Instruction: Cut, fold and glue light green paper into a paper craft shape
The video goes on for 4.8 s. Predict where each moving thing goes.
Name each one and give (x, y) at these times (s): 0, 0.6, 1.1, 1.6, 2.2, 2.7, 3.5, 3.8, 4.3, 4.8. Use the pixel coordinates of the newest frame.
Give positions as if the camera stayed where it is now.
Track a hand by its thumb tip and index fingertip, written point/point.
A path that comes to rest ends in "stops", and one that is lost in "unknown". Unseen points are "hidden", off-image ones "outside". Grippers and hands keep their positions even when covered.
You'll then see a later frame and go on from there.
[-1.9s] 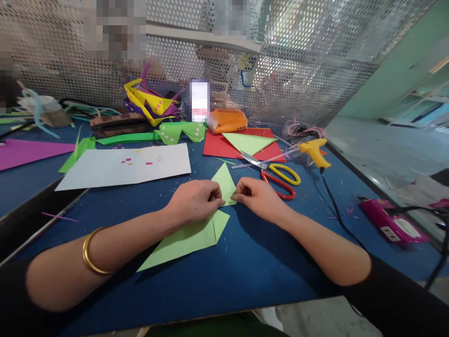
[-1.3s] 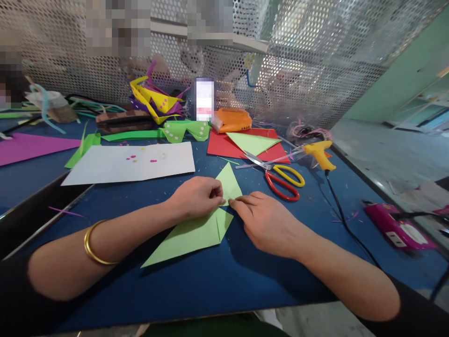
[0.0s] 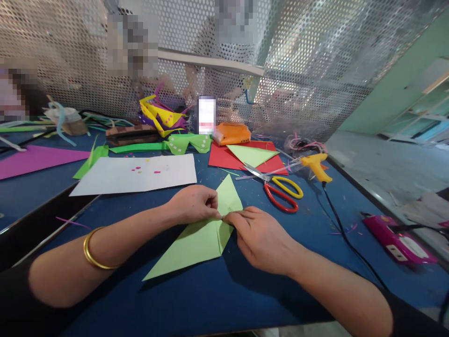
folded light green paper with notch: (212, 228) (218, 220) (219, 212) (221, 214) (219, 211) stops
left hand: (221, 215)/(212, 213) (203, 223)/(214, 225) (208, 230)/(215, 224) (204, 228)/(215, 225) (207, 228)/(220, 222) (203, 231)/(213, 227) (211, 234)/(212, 230) (206, 232)/(211, 228) (205, 230)/(215, 224) (205, 232)/(212, 230)
right hand: (239, 232)/(228, 227) (239, 235)/(224, 226) (245, 228)/(234, 223) (250, 230)/(240, 224) (247, 230)/(232, 222) (244, 232)/(230, 223) (235, 237)/(221, 229) (245, 230)/(233, 225) (252, 227)/(237, 221) (253, 228)/(238, 221)

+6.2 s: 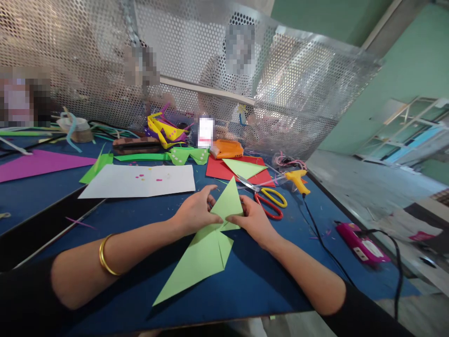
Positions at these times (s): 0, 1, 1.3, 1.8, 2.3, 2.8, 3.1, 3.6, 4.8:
folded light green paper with notch: (212, 236) (213, 216) (214, 218) (213, 216) (217, 206) (221, 202) (229, 182) (233, 194) (228, 208)
left hand: (223, 220)/(218, 188) (224, 210)/(224, 202) (229, 212)/(226, 211) (229, 211)/(223, 210) unknown
right hand: (226, 218)/(229, 200) (227, 208)/(231, 197) (226, 210)/(228, 201) (230, 206)/(235, 201) (237, 202)/(241, 196) (245, 200)/(245, 194) (248, 191)/(251, 190) (273, 282)/(263, 287) (227, 214)/(225, 217)

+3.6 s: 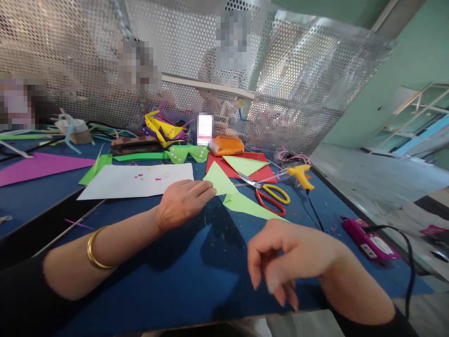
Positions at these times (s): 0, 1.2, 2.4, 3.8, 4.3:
folded light green paper with notch: (232, 192) (228, 206) stops
left hand: (209, 193)/(213, 194) (217, 215)/(213, 219) (211, 194)/(209, 202) (213, 207)/(209, 209) (214, 208)/(210, 212)
right hand: (272, 286)/(262, 289) (227, 212)/(225, 215) (227, 211)/(228, 214) stops

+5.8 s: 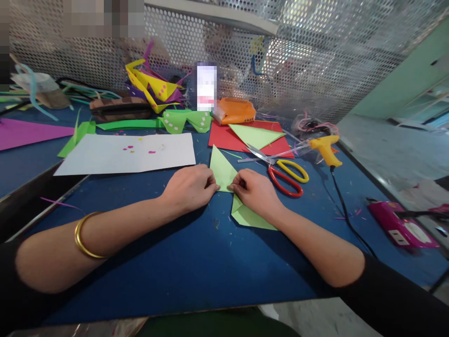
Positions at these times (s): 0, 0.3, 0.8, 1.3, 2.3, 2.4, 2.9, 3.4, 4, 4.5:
left hand: (216, 185)/(209, 190) (215, 185)/(210, 191) (218, 184)/(209, 190) (218, 184)/(208, 189) (218, 204)/(216, 195) (220, 208)/(214, 199) (224, 218)/(218, 201) (225, 214)/(220, 202) (229, 218)/(222, 204) (226, 214)/(216, 202)

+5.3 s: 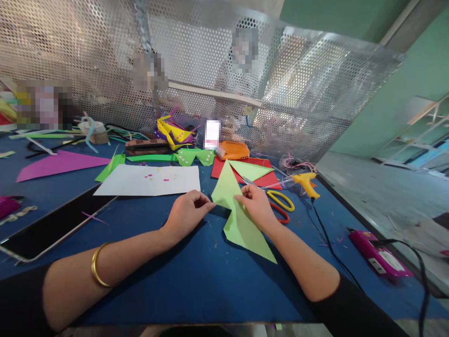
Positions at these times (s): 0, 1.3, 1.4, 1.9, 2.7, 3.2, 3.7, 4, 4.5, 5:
left hand: (215, 205)/(211, 210) (231, 193)/(222, 201) (232, 192)/(224, 201) (230, 190)/(218, 199) (232, 193)/(225, 202) (230, 190)/(222, 200) (228, 190)/(221, 199) (229, 186)/(222, 200) (233, 196)/(223, 204) (235, 198)/(225, 202)
right hand: (235, 196)/(241, 196) (227, 202)/(227, 195) (228, 200)/(228, 194) (229, 199)/(228, 193) (226, 202)/(224, 194) (227, 202)/(226, 197) (225, 203)/(224, 195) (227, 201)/(226, 192) (231, 194)/(231, 188) (233, 191)/(234, 186)

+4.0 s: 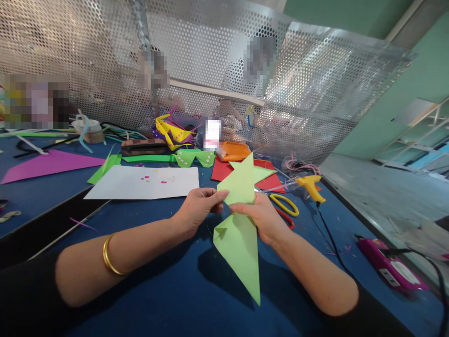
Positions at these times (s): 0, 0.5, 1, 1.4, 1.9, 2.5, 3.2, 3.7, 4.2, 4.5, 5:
folded light green paper with notch: (240, 221) (239, 220) (239, 221) (230, 213) (230, 219) (228, 217) (223, 209) (221, 206) (222, 211) (223, 211) (218, 201)
scissors with red and yellow handles: (275, 201) (275, 201) (275, 201) (275, 201) (275, 201) (275, 201) (270, 201) (264, 234) stops
yellow hot glue gun: (310, 186) (310, 186) (310, 186) (310, 186) (309, 184) (311, 182) (311, 187) (311, 187) (307, 183) (312, 182) (330, 167)
left hand: (232, 190)/(223, 205) (236, 201)/(224, 210) (237, 203)/(227, 208) (227, 196)/(221, 201) (228, 199)/(223, 204) (228, 196)/(222, 201) (223, 192)/(219, 196) (220, 190)/(219, 193) (223, 193)/(218, 195) (222, 191)/(218, 195) (216, 186)/(213, 190)
right hand: (229, 207)/(228, 197) (234, 199)/(233, 192) (236, 196)/(237, 190) (258, 176)/(254, 183) (308, 194)/(314, 187) (310, 192)/(316, 186) (283, 215)/(283, 211) (289, 243)/(281, 234) (302, 187)/(308, 183) (304, 187)/(316, 185) (319, 169)/(318, 173)

